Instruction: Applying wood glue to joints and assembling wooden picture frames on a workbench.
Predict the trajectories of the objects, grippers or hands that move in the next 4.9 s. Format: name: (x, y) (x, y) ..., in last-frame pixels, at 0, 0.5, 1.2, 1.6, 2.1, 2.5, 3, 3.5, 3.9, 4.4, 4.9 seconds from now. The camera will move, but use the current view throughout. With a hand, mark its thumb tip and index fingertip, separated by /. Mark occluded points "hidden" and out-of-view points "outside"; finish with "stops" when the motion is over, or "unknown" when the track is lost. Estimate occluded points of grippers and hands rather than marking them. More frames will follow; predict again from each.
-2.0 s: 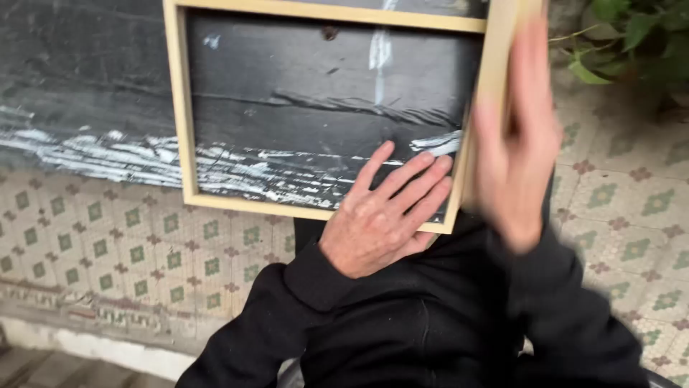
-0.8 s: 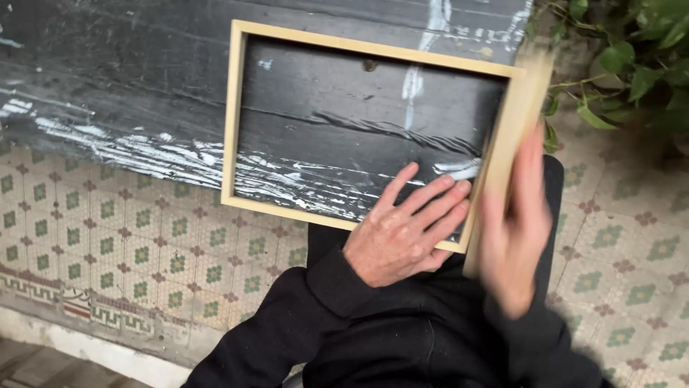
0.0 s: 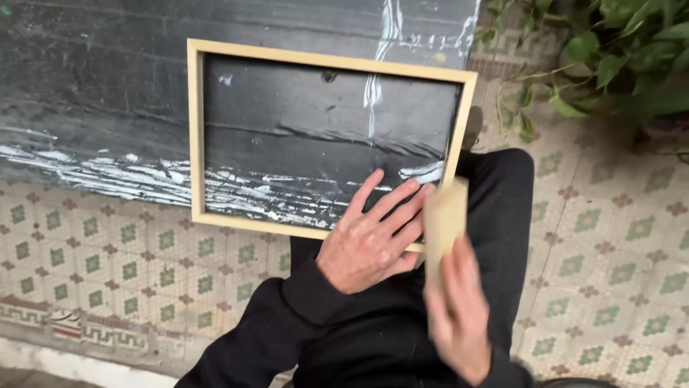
rectangular wooden picture frame: (325, 145) (316, 138) (340, 161) (382, 151) (363, 127) (356, 134) (355, 136) (346, 126) (336, 133) (333, 139) (332, 144)
long wooden sanding block: (445, 257) (551, 130) (541, 232) (549, 225) (540, 216) (526, 229) (472, 133) (489, 122) (490, 104) (485, 135) (469, 198)
left hand: (415, 252)/(431, 205) (409, 245)/(428, 193) (432, 274)/(447, 254) (463, 103)/(453, 47) (429, 241)/(455, 187) (428, 265)/(441, 255) (411, 243)/(442, 220) (399, 237)/(437, 216) (399, 237)/(433, 218) (402, 245)/(431, 224) (406, 248)/(432, 227)
right hand: (434, 280)/(449, 246) (544, 147)/(583, 105) (540, 236)/(560, 203) (546, 234)/(567, 198) (537, 229)/(553, 192) (528, 244)/(546, 207) (470, 137)/(503, 92) (489, 115)/(523, 60) (493, 103)/(528, 51) (477, 153)/(509, 108) (464, 215)/(493, 172)

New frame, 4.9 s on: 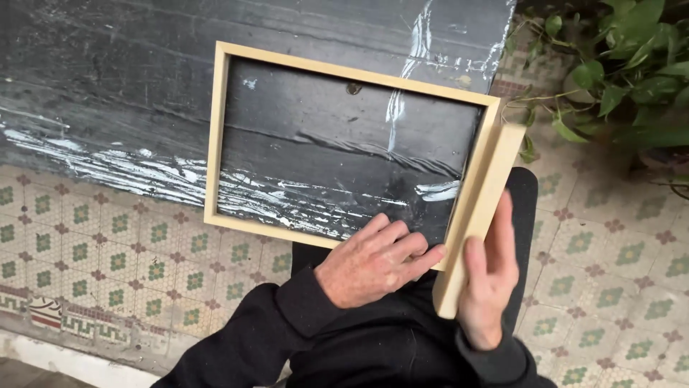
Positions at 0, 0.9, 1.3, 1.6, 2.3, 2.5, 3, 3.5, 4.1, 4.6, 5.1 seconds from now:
rectangular wooden picture frame: (344, 157) (342, 160) (347, 171) (341, 169) (386, 103) (384, 106) (387, 116) (386, 136) (389, 139) (385, 123) (384, 125)
long wooden sanding block: (479, 220) (451, 269) (586, 106) (539, 227) (485, 238) (477, 237) (483, 227) (481, 173) (455, 261) (454, 246) (479, 176)
left hand: (412, 267)/(440, 247) (409, 271)/(431, 252) (405, 259)/(416, 215) (351, 94)/(350, 83) (311, 104)/(298, 100) (311, 105)/(295, 92) (431, 261)/(454, 208) (427, 262)/(455, 208) (428, 259)/(452, 207) (431, 255)/(449, 207) (421, 260)/(445, 211)
right hand: (473, 237)/(504, 195) (445, 282)/(462, 247) (571, 116)/(623, 69) (535, 235)/(559, 201) (507, 249)/(491, 196) (500, 251)/(484, 197) (504, 247)/(485, 197) (466, 191)/(498, 149) (451, 273)/(481, 230) (449, 259)/(477, 221) (471, 192)/(497, 151)

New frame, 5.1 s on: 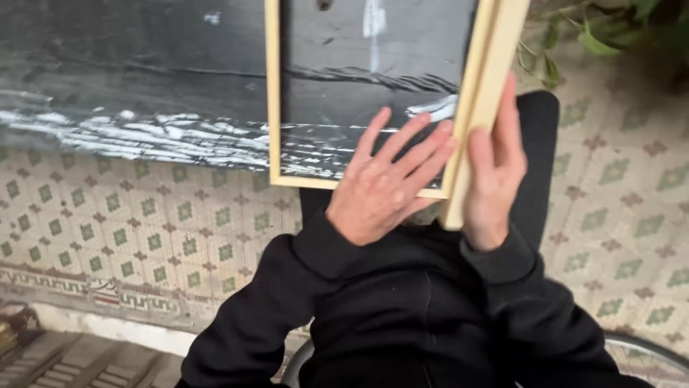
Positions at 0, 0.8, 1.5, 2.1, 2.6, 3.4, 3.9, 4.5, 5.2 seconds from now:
rectangular wooden picture frame: (371, 67) (355, 46) (373, 45) (368, 38) (378, 40) (367, 93) (374, 86) (375, 97) (341, 97)
long wooden sanding block: (484, 108) (469, 43) (467, 190) (474, 40) (476, 50) (494, 17) outside (495, 66) outside
left hand: (429, 211)/(448, 152) (427, 205)/(447, 147) (430, 198)/(449, 141) (428, 195)/(445, 136) (431, 200)/(450, 140) (429, 226)/(448, 150) (430, 226)/(445, 155) (427, 233)/(446, 160) (427, 225)/(429, 160)
right hand: (475, 126)/(503, 76) (479, 60)/(518, 3) (459, 220)/(479, 168) (468, 41)/outside (473, 56)/(505, 2) (490, 33)/outside outside (491, 61)/(530, 9) outside

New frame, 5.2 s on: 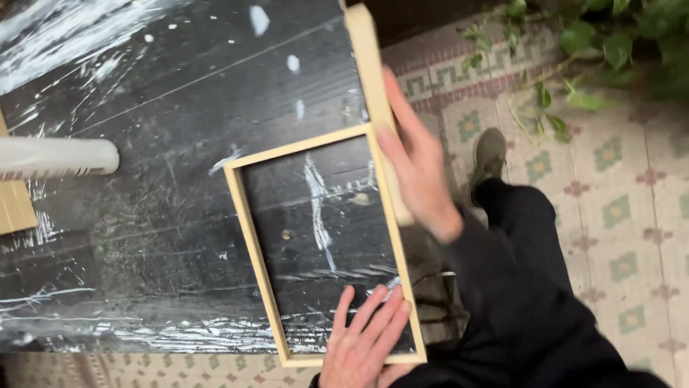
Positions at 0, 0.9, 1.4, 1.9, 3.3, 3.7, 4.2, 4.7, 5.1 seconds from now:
rectangular wooden picture frame: (325, 250) (326, 254) (325, 261) (329, 242) (340, 234) (350, 233) (351, 229) (348, 228) (350, 216)
long wooden sanding block: (379, 113) (396, 135) (383, 100) (377, 88) (426, 237) (417, 175) (423, 155) (422, 181) (457, 310)
left hand: (417, 365)/(403, 304) (386, 341)/(396, 312) (415, 363)/(393, 308) (419, 344)/(400, 286) (430, 334)/(407, 274) (430, 337)/(415, 277) (429, 346)/(417, 286) (424, 343)/(412, 281) (422, 342)/(411, 283)
right hand: (384, 145)/(396, 93) (397, 156)/(405, 103) (387, 134)/(394, 80) (381, 123)/(392, 65) (422, 262)/(438, 213) (413, 172)/(418, 129) (410, 145)/(415, 96) (416, 186)/(431, 138) (453, 319)/(476, 270)

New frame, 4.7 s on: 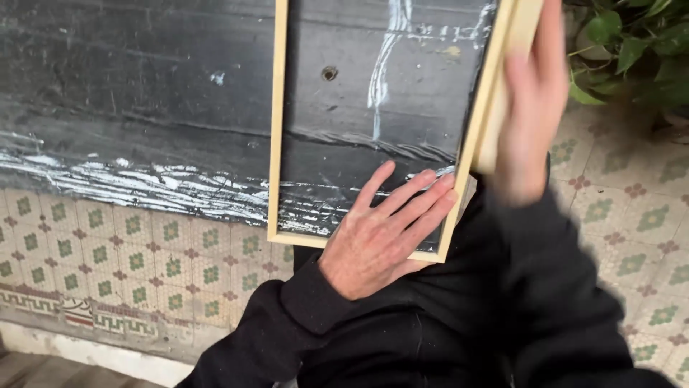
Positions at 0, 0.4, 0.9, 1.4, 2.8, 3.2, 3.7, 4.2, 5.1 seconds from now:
rectangular wooden picture frame: (377, 113) (378, 93) (375, 103) (382, 112) (372, 106) (374, 110) (376, 116) (368, 121) (371, 123)
long wooden sanding block: (504, 70) (463, 239) (464, 230) (473, 234) (463, 220) (506, 87) (467, 223) (456, 244) (454, 250)
left hand: (429, 266)/(454, 190) (430, 265)/(451, 192) (432, 268)/(450, 194) (431, 271)/(457, 196) (429, 266)/(448, 188) (424, 268)/(448, 190) (432, 252)/(447, 180) (424, 261)/(446, 185) (426, 263)/(446, 188)
right hand: (502, 71)/(540, 15) (461, 247)/(489, 202) (464, 233)/(495, 181) (463, 256)/(494, 211) (454, 239)/(482, 193) (503, 97)/(541, 38) (451, 239)/(493, 187) (447, 247)/(474, 204) (448, 253)/(482, 207)

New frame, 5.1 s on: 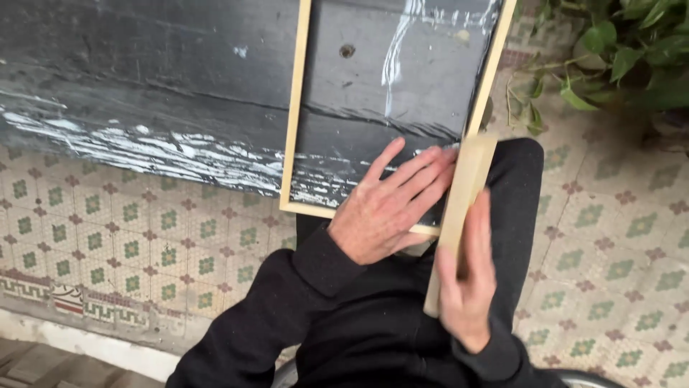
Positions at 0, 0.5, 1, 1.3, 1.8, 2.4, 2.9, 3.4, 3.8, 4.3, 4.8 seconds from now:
rectangular wooden picture frame: (388, 97) (387, 91) (384, 89) (389, 87) (374, 97) (443, 45) (443, 45) (415, 38) (441, 36) (554, 17) (554, 17)
long wooden sanding block: (460, 224) (450, 233) (564, 57) (508, 150) (489, 201) (507, 201) (522, 188) (524, 177) (522, 178) (518, 183) (515, 189)
left hand: (431, 242)/(453, 165) (428, 237)/(446, 167) (425, 236)/(444, 161) (426, 230)/(448, 158) (425, 218)/(436, 189) (476, 85)/(465, 36) (482, 130)/(499, 27) (409, 201)/(428, 178) (399, 210)/(421, 199) (435, 164)/(425, 102) (455, 79)/(445, 11)
right hand: (453, 228)/(486, 183) (439, 244)/(460, 205) (574, 40)/(576, 20) (515, 159)/(522, 132) (496, 206)/(497, 181) (513, 201)/(515, 173) (527, 197)/(533, 167) (526, 188)/(537, 156) (522, 189)/(535, 156) (517, 193)/(531, 162) (514, 198)/(526, 167)

